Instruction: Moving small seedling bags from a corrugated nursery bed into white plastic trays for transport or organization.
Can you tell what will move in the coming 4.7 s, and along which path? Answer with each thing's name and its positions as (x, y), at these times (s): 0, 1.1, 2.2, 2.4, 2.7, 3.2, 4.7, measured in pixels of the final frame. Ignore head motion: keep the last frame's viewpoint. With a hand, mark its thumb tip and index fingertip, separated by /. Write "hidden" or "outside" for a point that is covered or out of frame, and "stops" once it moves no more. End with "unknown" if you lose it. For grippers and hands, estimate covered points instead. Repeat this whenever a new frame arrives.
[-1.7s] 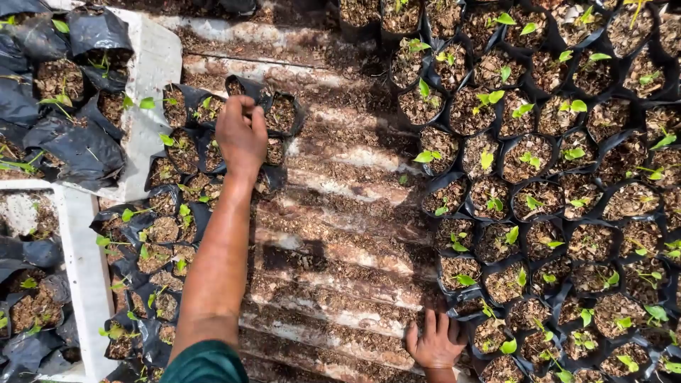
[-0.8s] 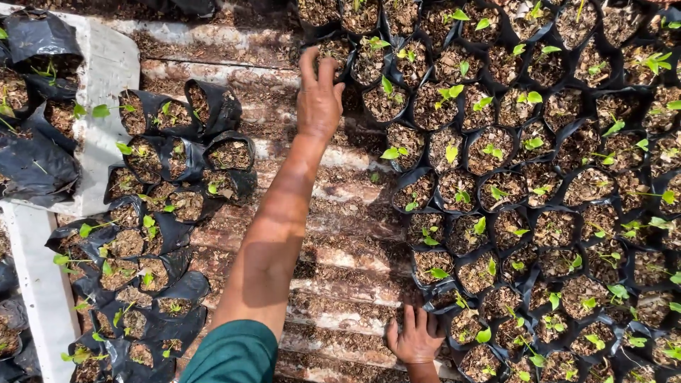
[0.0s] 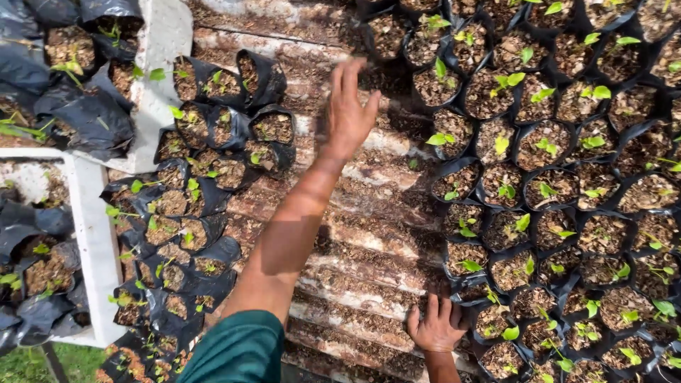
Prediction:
black seedling bag: (168, 344) (168, 344) (168, 344) (168, 344) (168, 344) (168, 344) (239, 359)
left hand: (378, 92)/(363, 60) outside/(356, 380) outside outside outside outside (240, 364)/(238, 366)
right hand: (417, 306)/(432, 289) (414, 307)/(431, 285) outside outside outside outside outside

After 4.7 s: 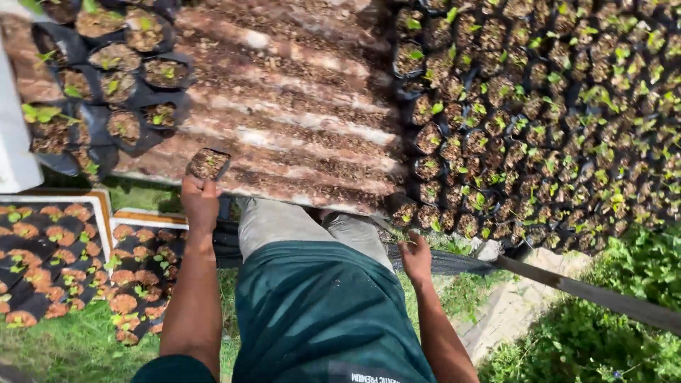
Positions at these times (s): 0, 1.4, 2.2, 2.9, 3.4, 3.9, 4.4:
black seedling bag: (209, 165) (400, 221) stops
black seedling bag: (124, 128) (124, 128) (124, 128) (321, 168) (400, 165) stops
left hand: (205, 182)/(203, 185) (396, 202)/(396, 192) (131, 150)/(143, 158) (306, 173)/(307, 170) (388, 164)/(384, 157) (395, 165)/(390, 163) (157, 130)/(167, 140)
right hand: (400, 241)/(410, 231) (391, 231)/(406, 208) (404, 264)/(417, 253) (403, 219)/(417, 200) (401, 204)/(406, 173) (402, 195)/(408, 167) (410, 260)/(426, 243)

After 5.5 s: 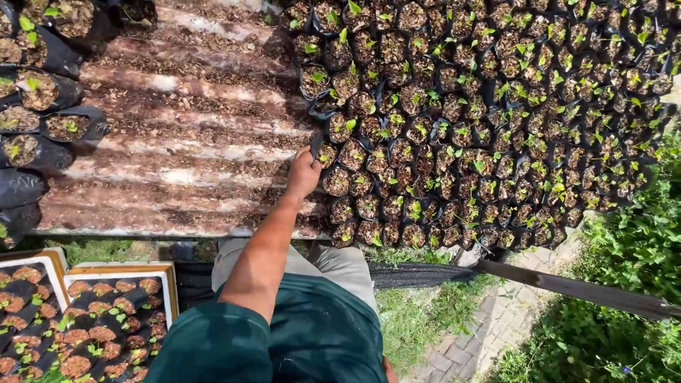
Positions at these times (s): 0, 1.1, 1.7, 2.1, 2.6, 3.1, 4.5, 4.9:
black seedling bag: (70, 127) (151, 128) (313, 130) (316, 127) (306, 122) stops
black seedling bag: (136, 13) (136, 13) (136, 13) (136, 13) (136, 13) (182, 25) (295, 97) (295, 97)
black seedling bag: (77, 18) (77, 18) (77, 18) (77, 18) (77, 18) (77, 18) (77, 18) (110, 17)
left hand: (321, 165)/(319, 167) (157, 143)/(156, 138) (304, 136)/(300, 136) (309, 134)/(306, 120) (172, 68)/(153, 55) (167, 28)/(163, 16) (192, 61)/(169, 54) (129, 46)/(123, 48)

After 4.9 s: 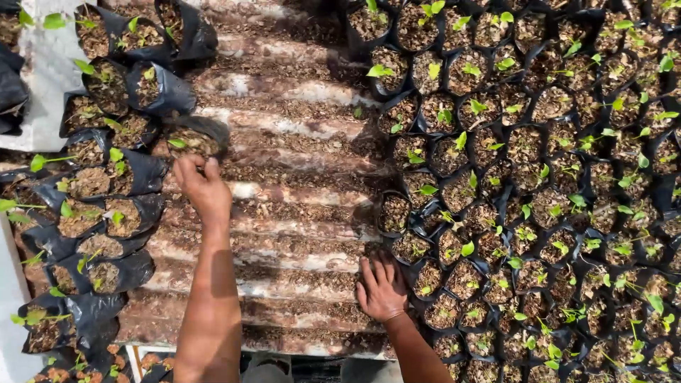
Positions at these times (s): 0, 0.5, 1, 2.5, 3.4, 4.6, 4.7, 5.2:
black seedling bag: (196, 141) (385, 181) (385, 180) stops
black seedling bag: (183, 27) (183, 27) (183, 27) (183, 27) (337, 87) (365, 101) stops
black seedling bag: (142, 38) (142, 38) (142, 38) (142, 38) (142, 38) (153, 41) (157, 47) (354, 61)
left hand: (213, 163)/(207, 168) (391, 194)/(366, 167) (367, 174)/(352, 155) (329, 135)/(314, 111) (318, 108)/(319, 108) (172, 66)/(154, 54) (175, 69)/(168, 65) (350, 85)/(345, 82)

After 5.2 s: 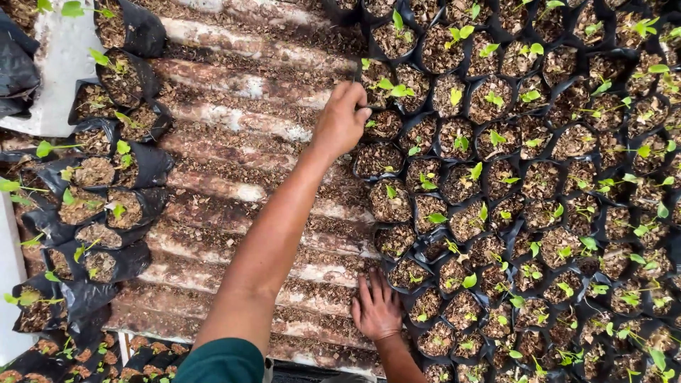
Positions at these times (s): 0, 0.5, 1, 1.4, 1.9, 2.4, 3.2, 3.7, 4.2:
black seedling bag: (126, 27) (126, 27) (134, 33) (196, 25) (353, 33) (359, 28) (341, 26) (341, 26) hidden
left hand: (367, 105)/(362, 102) (388, 97)/(358, 67) (189, 46)/(135, 27) (201, 57)/(203, 51) (344, 47)/(343, 51) (343, 40)/(332, 23) (274, 300)/(267, 269) (258, 322)/(253, 295) outside

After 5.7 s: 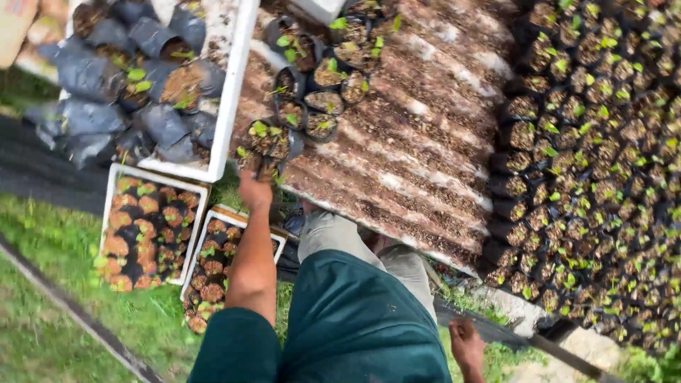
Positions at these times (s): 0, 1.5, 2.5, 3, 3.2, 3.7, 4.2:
black seedling bag: (268, 139) (455, 243) (433, 244) (463, 247) (479, 247) (488, 249) (490, 248)
black seedling bag: (253, 162) (450, 263) (476, 268) (481, 267) (482, 272) stops
left hand: (263, 179)/(255, 176) (448, 265)/(451, 254) (431, 256)/(424, 256) (458, 259)/(451, 258) (469, 255)/(465, 253) (479, 248)/(476, 236) (486, 267)/(471, 240)
right hand: (452, 321)/(455, 324) (459, 268)/(461, 263) (465, 281)/(460, 271) (483, 290)/(472, 271) (478, 292)/(470, 271) (483, 299)/(492, 278) (488, 275)/(496, 257)

